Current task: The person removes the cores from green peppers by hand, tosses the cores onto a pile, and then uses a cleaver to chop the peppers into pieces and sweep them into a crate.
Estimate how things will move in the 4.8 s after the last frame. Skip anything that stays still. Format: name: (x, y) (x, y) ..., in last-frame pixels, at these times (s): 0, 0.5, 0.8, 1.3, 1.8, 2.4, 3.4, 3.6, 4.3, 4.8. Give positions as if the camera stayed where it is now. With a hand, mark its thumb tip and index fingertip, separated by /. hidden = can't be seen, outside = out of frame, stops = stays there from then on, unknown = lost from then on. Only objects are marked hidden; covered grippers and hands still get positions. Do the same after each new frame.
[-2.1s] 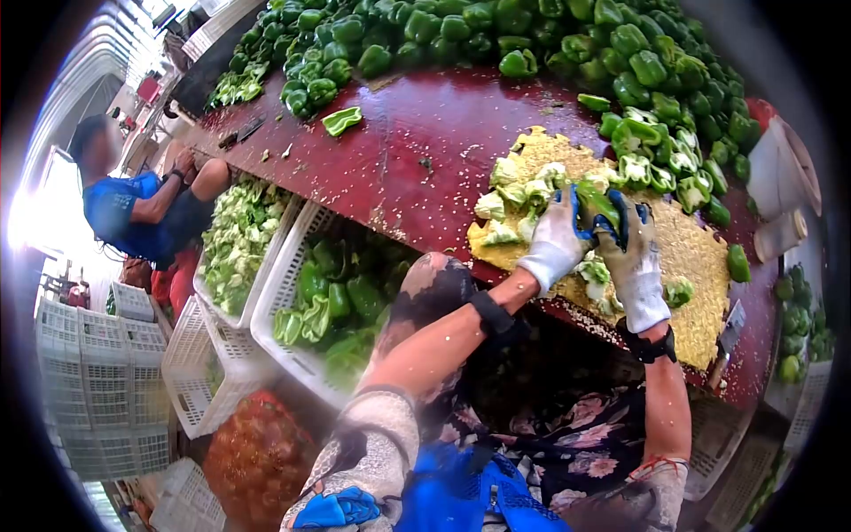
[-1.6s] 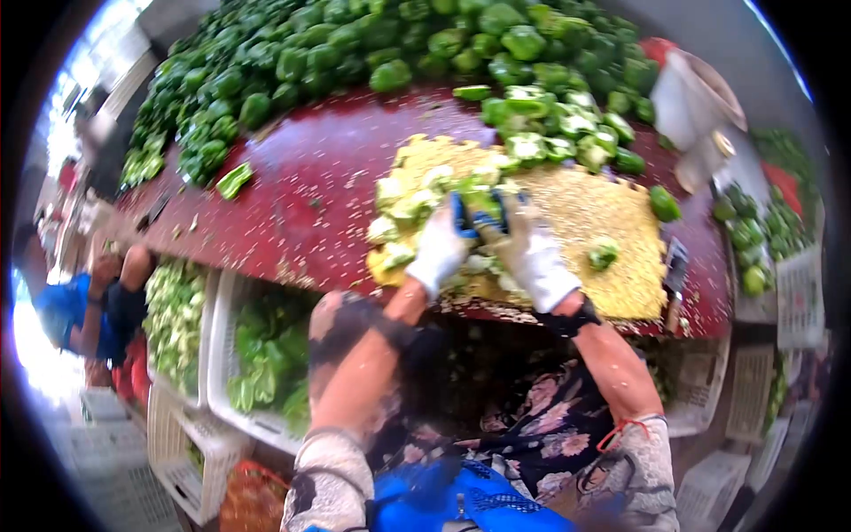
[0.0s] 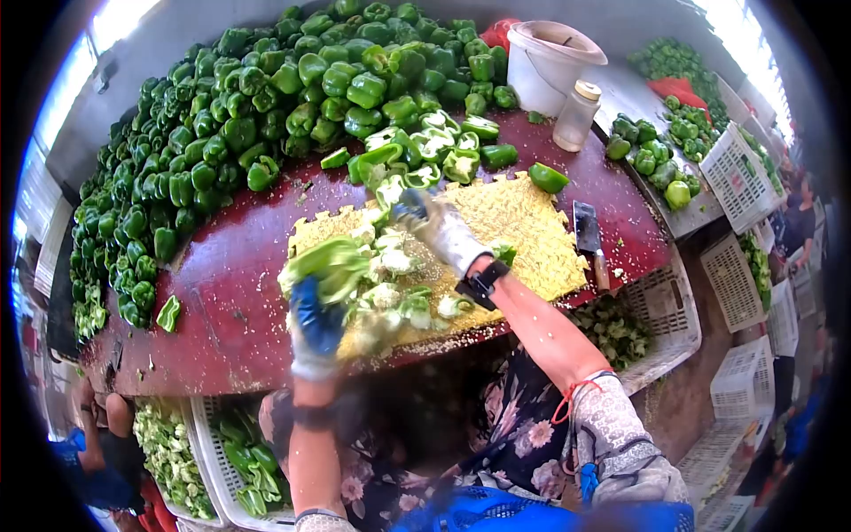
green pepper half: (390, 194) (390, 192) (320, 261) (356, 256) (364, 265) (387, 242) hidden hidden hidden hidden
green pepper half: (423, 176) (423, 176) (423, 176) (423, 176) (423, 176) (423, 176) (342, 212) (317, 269) (335, 267) (332, 279)
left hand: (303, 279)/(309, 269) (222, 302)/(242, 270) (315, 280)/(304, 256) (368, 274)/(325, 235) (364, 268)/(342, 249) (342, 274)/(321, 249) (299, 276)/(318, 259) (310, 269)/(328, 261) (328, 266)/(351, 265) (339, 276)/(343, 263)
right hand: (405, 218)/(409, 197) (409, 208)/(412, 198) (376, 280)/(348, 279) (370, 269)/(379, 237) (382, 286)/(382, 254) (397, 240)/(398, 235) (354, 219)/(359, 194) (350, 272)/(334, 229) (357, 264)/(348, 235) (358, 276)/(350, 239)

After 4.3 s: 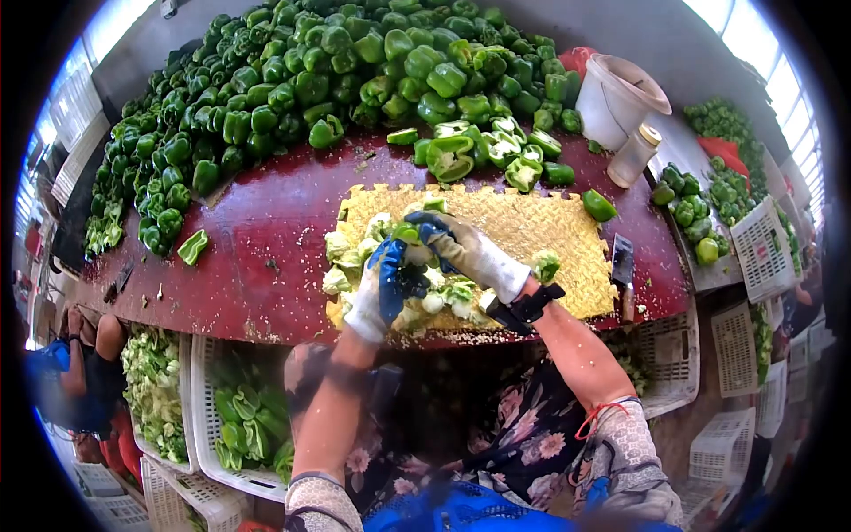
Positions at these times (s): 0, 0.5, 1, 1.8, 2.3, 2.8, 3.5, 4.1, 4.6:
green pepper half: (407, 237) (398, 247) (397, 240) (397, 256) (422, 234) (282, 306) hidden hidden hidden
green pepper half: (524, 173) (524, 173) (524, 173) (524, 173) (524, 173) (524, 173) (524, 178) (409, 240) (394, 249)
left hand: (392, 235)/(414, 240) (397, 248)/(405, 237) (396, 239)/(412, 237) (419, 258)/(431, 254) (423, 259)/(422, 248) (434, 256)/(430, 243) (448, 248)/(443, 228) (402, 241)/(417, 226) (389, 244)/(409, 233)
right hand: (426, 239)/(417, 211) (418, 252)/(418, 215) (425, 246)/(421, 214) (416, 255)/(419, 223) (429, 240)/(438, 208) (484, 192)/(515, 150) (522, 196)/(539, 175) (436, 236)/(435, 215) (419, 266)/(408, 225)

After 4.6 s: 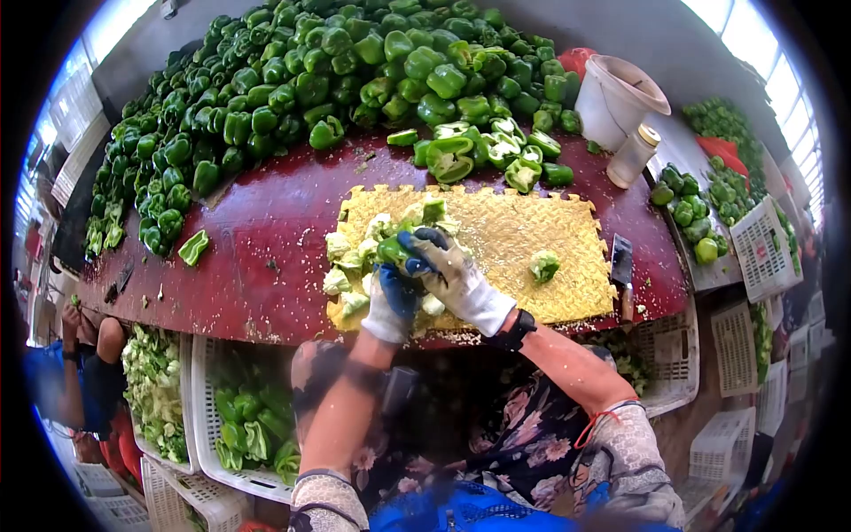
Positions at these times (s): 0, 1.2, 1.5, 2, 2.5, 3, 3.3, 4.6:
green pepper half: (395, 250) (477, 200) (256, 330) hidden hidden hidden hidden hidden
green pepper half: (523, 174) (523, 174) (523, 174) (521, 175) (436, 203) (406, 241) (412, 247) (308, 281)
left hand: (390, 244)/(410, 233) (446, 264)/(430, 228) (439, 260)/(425, 233) (419, 245)/(416, 227) (424, 239)/(432, 224) (408, 247)/(407, 227) (417, 247)/(408, 218) (431, 258)/(413, 225)
right hand: (421, 266)/(409, 225) (493, 187)/(474, 190) (461, 175)/(470, 164) (533, 166)/(536, 157) (473, 203)/(474, 180) (410, 264)/(422, 215) (410, 266)/(422, 222) (442, 196)/(440, 170)

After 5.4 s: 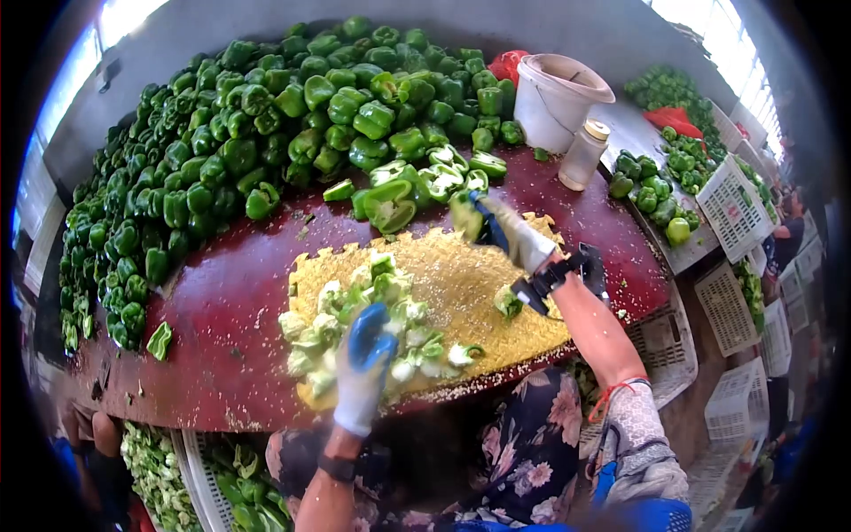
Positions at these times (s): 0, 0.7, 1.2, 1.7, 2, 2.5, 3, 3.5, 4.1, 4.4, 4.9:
green pepper half: (467, 215) (365, 320) (378, 332) (380, 327) (389, 337) (382, 331) (389, 297) hidden hidden hidden hidden
large green pepper half: (388, 206) (388, 206) (388, 206) (388, 206) (388, 206) (388, 206) (388, 206) (381, 209) (373, 279) (376, 295) (370, 305)
left hand: (391, 337)/(374, 304) (370, 343)/(351, 308) (384, 337)/(367, 307) (374, 327)/(358, 293) (356, 326)/(346, 295) (380, 331)/(359, 301) (312, 318)/(311, 301) (312, 325)/(310, 309) (369, 327)/(315, 295) (381, 334)/(327, 299) (367, 317)/(353, 298)
right hand: (482, 185)/(465, 191) (358, 326)/(360, 304) (367, 323)/(372, 327) (374, 326)/(361, 317) (397, 328)/(376, 318) (382, 338)/(368, 317) (395, 305)/(395, 270) (379, 198)/(385, 162) (391, 267)/(380, 248) (393, 312)/(382, 292) (377, 326)/(380, 282)

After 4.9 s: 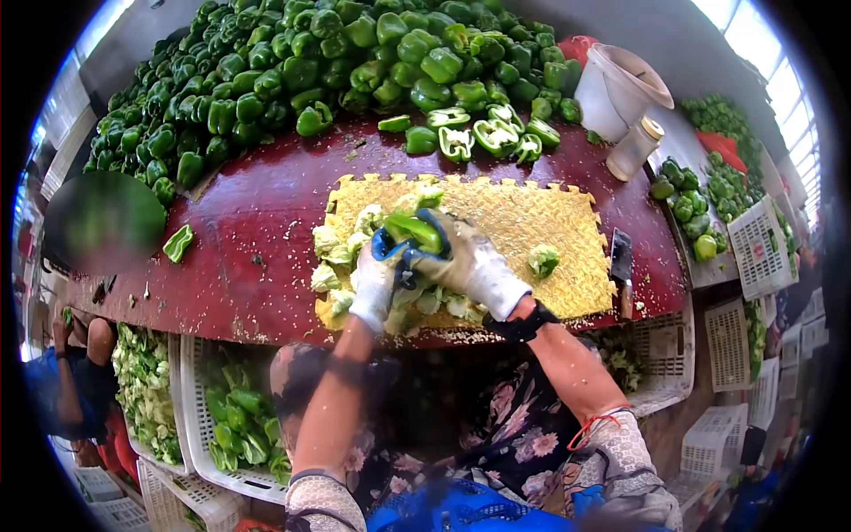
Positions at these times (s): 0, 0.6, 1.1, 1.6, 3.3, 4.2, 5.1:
large green pepper half: (414, 233) (425, 235) (415, 237) (440, 221) hidden hidden hidden
green pepper half: (456, 144) (456, 144) (456, 144) (456, 144) hidden (422, 234) (427, 246)
left hand: (410, 241)/(399, 222) (408, 245)/(403, 235) (414, 246)/(397, 225) (376, 228)/(380, 226) (364, 248)/(356, 232) (405, 257)/(398, 232) (384, 240)/(388, 234)
right hand: (423, 249)/(434, 207) (430, 243)/(432, 202) (416, 251)/(429, 204) (440, 234)/(449, 205) (474, 169)/(466, 156) (437, 257)/(438, 225) (440, 246)/(442, 216)

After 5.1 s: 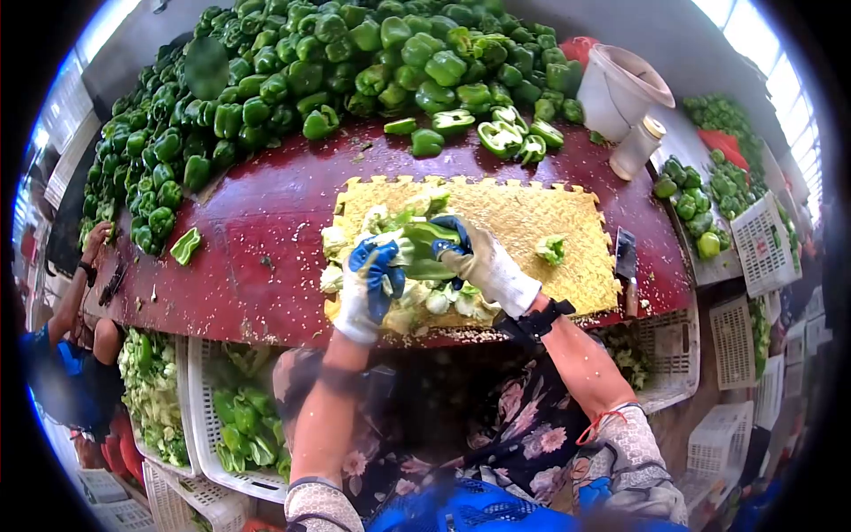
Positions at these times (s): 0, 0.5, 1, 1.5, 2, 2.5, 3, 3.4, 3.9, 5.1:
green pepper half: (428, 247) (500, 197) (216, 277) hidden hidden hidden hidden hidden hidden hidden
green pepper half: (500, 138) (500, 138) (500, 138) (485, 148) (400, 235) (417, 231) (421, 243) (444, 221) (517, 187) hidden
green pepper half: (531, 150) (531, 150) (531, 150) (531, 150) (531, 150) (531, 150) (531, 150) (531, 150) (531, 150) (456, 175)
left hand: (386, 243)/(389, 237) (416, 241)/(388, 213) (225, 282)/(244, 221) (340, 229)/(362, 209) (382, 245)/(395, 229) (409, 237)/(423, 228) (417, 243)/(408, 221) (438, 249)/(419, 205) (427, 237)/(403, 205) (377, 242)/(405, 232)
right hand: (441, 247)/(442, 218) (506, 208)/(519, 182) (498, 164)/(513, 143) (491, 156)/(502, 144) (431, 209)/(448, 162) (428, 239)/(440, 194) (425, 274)/(425, 212) (456, 217)/(448, 206) (517, 193)/(530, 181) (484, 197)/(488, 178)

